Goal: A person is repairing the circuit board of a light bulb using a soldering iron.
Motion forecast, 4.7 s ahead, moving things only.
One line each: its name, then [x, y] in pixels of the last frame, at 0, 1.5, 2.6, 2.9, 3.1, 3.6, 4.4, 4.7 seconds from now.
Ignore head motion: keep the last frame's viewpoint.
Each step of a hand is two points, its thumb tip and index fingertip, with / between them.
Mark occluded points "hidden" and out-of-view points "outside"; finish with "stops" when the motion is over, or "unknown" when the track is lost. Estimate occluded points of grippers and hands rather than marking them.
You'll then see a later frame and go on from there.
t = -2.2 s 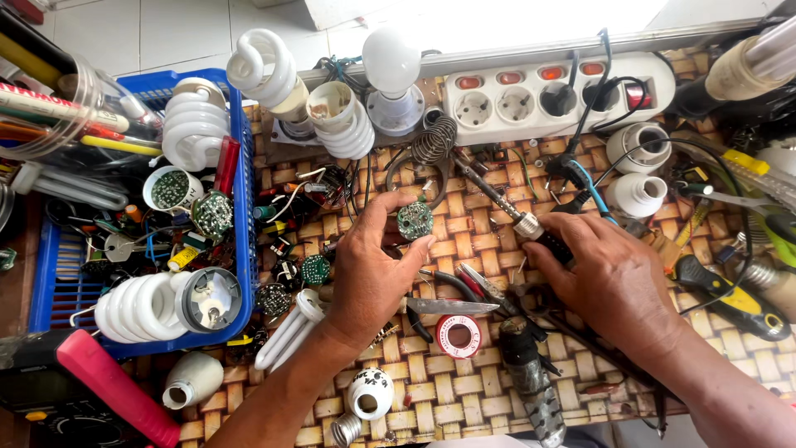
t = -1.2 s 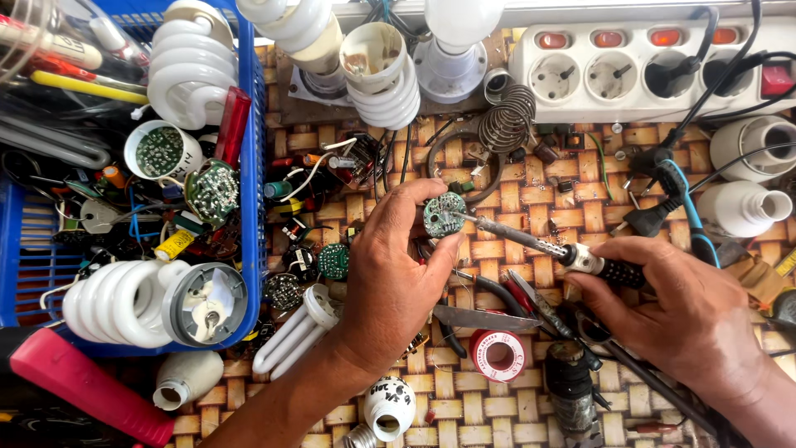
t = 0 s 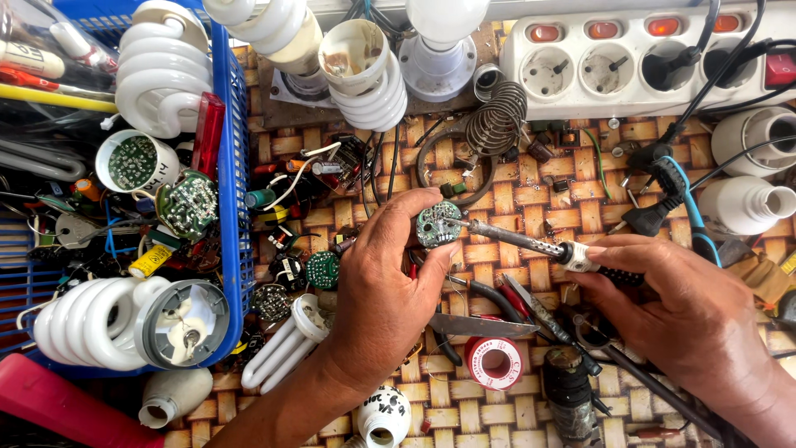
right hand: [577, 278]/[595, 257] [600, 274]/[586, 238] [593, 270]/[589, 241] [594, 272]/[589, 240] [594, 272]/[592, 243] [590, 280]/[585, 241] [596, 289]/[584, 240] [594, 289]/[584, 237]

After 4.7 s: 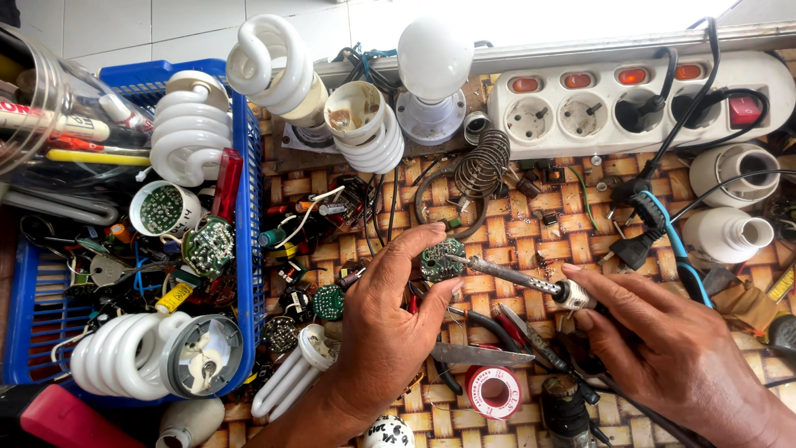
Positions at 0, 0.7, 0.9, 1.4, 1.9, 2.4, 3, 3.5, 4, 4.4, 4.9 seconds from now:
soldering iron: [573, 295] [575, 294] [575, 294] [575, 293] [578, 292] [581, 290] [583, 291] [586, 292] [611, 283] [609, 286] [606, 296]
left hand: [460, 279]/[438, 235] [460, 281]/[438, 234] [461, 281]/[437, 234] [461, 281]/[434, 234] [463, 281]/[434, 235] [460, 279]/[436, 234] [462, 279]/[436, 234] [460, 279]/[436, 234] [458, 279]/[433, 233] [456, 277]/[431, 231] [441, 274]/[430, 236]
right hand: [587, 317]/[573, 267] [584, 312]/[578, 270] [586, 315]/[578, 270] [584, 314]/[577, 270] [583, 313]/[580, 271] [589, 305]/[586, 273] [592, 300]/[590, 277] [595, 303]/[592, 280] [615, 292]/[623, 272] [610, 292]/[615, 267] [609, 310]/[609, 270]

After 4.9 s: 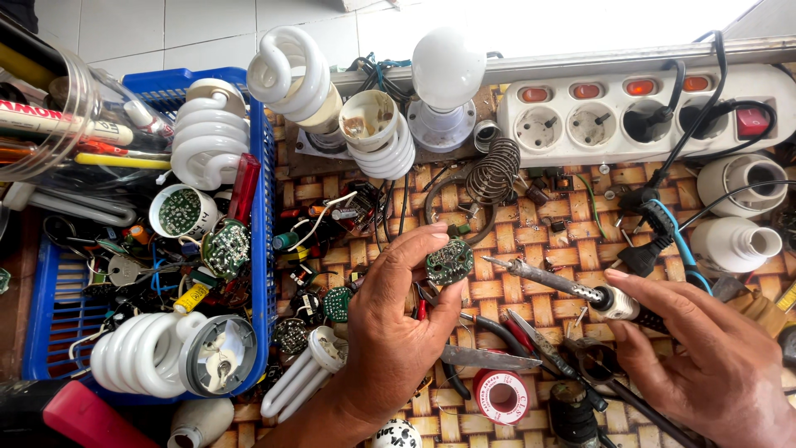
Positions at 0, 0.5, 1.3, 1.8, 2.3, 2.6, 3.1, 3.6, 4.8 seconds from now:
soldering iron: [616, 302] [612, 306] [604, 306] stops
left hand: [453, 278]/[443, 241] [463, 275]/[433, 241] [475, 281]/[444, 244] [471, 279]/[446, 242] [472, 279]/[444, 242] [471, 279]/[445, 243] [466, 278]/[447, 243] [462, 280]/[453, 244] [463, 283]/[459, 248]
right hand: [619, 316]/[619, 277] [614, 319]/[619, 283] [606, 323]/[608, 283] [604, 323]/[607, 282] [605, 324]/[605, 282] [605, 324]/[606, 281] [607, 322]/[608, 277] [598, 324]/[599, 279] [609, 324]/[604, 284]

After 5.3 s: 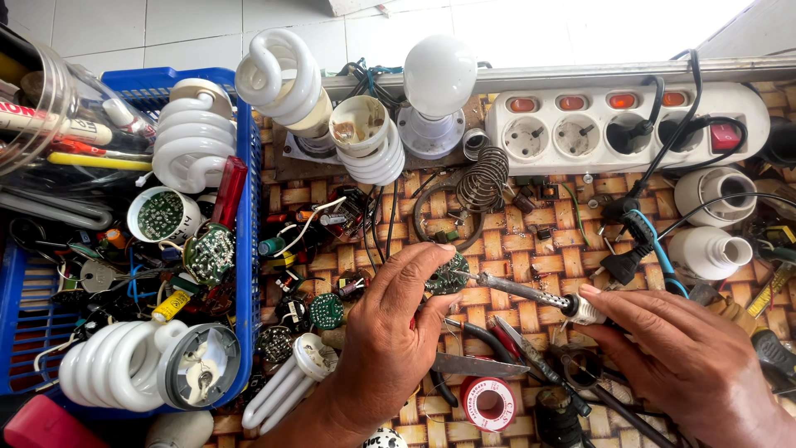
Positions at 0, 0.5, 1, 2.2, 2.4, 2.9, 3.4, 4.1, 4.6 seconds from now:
small round green circuit board: [446, 274] [446, 272] [445, 270] [442, 271] [441, 272] [433, 269] [415, 257] [352, 276] [359, 258]
soldering iron: [585, 310] [583, 308] [584, 308] [591, 305] [591, 305] [591, 292] [567, 271] stops
left hand: [447, 291]/[447, 253] [452, 290]/[446, 252] [454, 288]/[442, 248] [458, 288]/[435, 250] [457, 287]/[437, 249] [439, 275]/[429, 244] [428, 276]/[413, 230] [377, 288]/[341, 242] [386, 277]/[360, 229]
right hand: [592, 329]/[589, 292] [593, 326]/[590, 293] [589, 331]/[591, 293] [587, 322]/[592, 284] [587, 325]/[593, 287] [591, 307]/[598, 275] [564, 291]/[579, 258] [460, 353]/[442, 351] [408, 337]/[403, 323]

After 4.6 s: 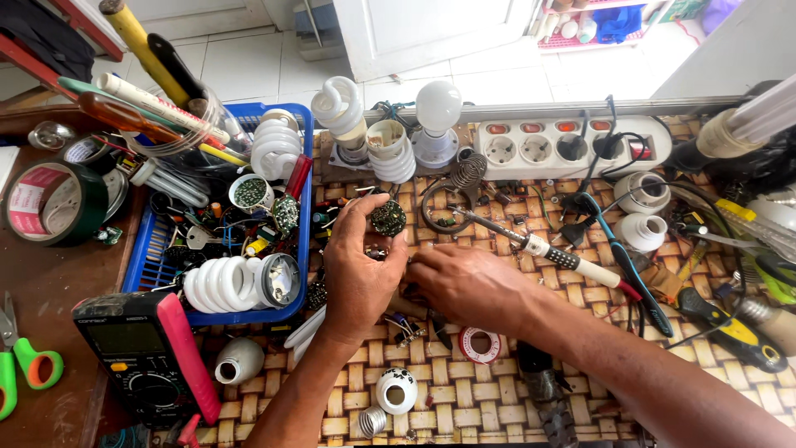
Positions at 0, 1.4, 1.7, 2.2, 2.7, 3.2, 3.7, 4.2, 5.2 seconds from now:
small round green circuit board: [387, 218] [394, 220] [394, 227] [401, 237] [409, 242] [409, 240] [403, 240] [407, 240] [411, 241]
small red-handled cutters: hidden [438, 239] [434, 246] [433, 257] [438, 253] [445, 243] [434, 249] stops
left hand: [405, 234]/[389, 196] [379, 225]/[389, 196] [373, 224]/[396, 204] [386, 229]/[403, 213] [398, 236]/[408, 220] [395, 233]/[410, 221] [390, 231]/[401, 216] [397, 236]/[404, 219] [396, 238]/[407, 222]
right hand: [419, 287]/[415, 282] [437, 241]/[429, 223] [434, 246]/[429, 234] [427, 255]/[426, 241] [427, 250]/[425, 237] [436, 241]/[434, 231] [435, 244]/[430, 237] stops

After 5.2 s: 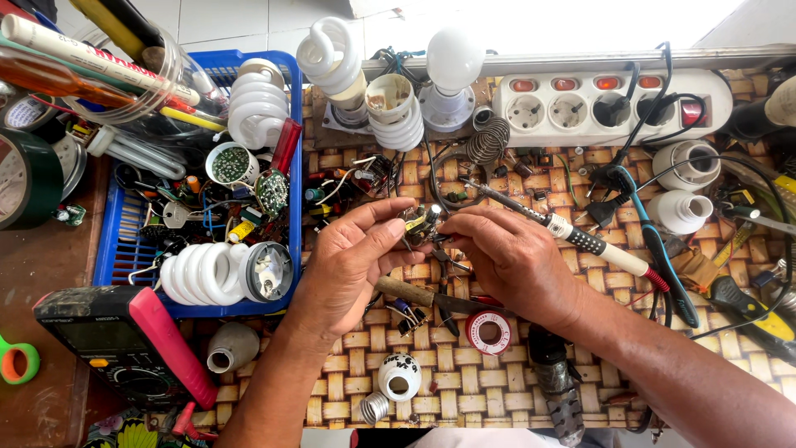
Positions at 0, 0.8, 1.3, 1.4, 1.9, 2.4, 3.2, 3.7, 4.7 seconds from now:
small round green circuit board: [419, 224] [420, 224] [420, 225] [420, 225] [423, 226] [411, 217] [441, 232] [435, 239] [471, 225]
small red-handled cutters: [448, 238] [455, 236] [453, 235] [452, 235] [454, 241] [450, 236] [444, 267] [444, 267] hidden
left hand: [401, 223]/[414, 201] [405, 230]/[411, 206] [410, 235]/[405, 213] [409, 233]/[404, 211] [404, 228]/[418, 194] [394, 223]/[408, 200] [422, 238]/[432, 212] [439, 252]/[437, 217] [478, 244]/[484, 224]
right hand: [449, 233]/[441, 225] [447, 239]/[445, 226] [449, 235]/[444, 222] [448, 235]/[443, 223] [444, 244]/[446, 230] [450, 235]/[449, 226] [458, 241]/[465, 232] [456, 240]/[454, 234] [498, 238]/[502, 229]

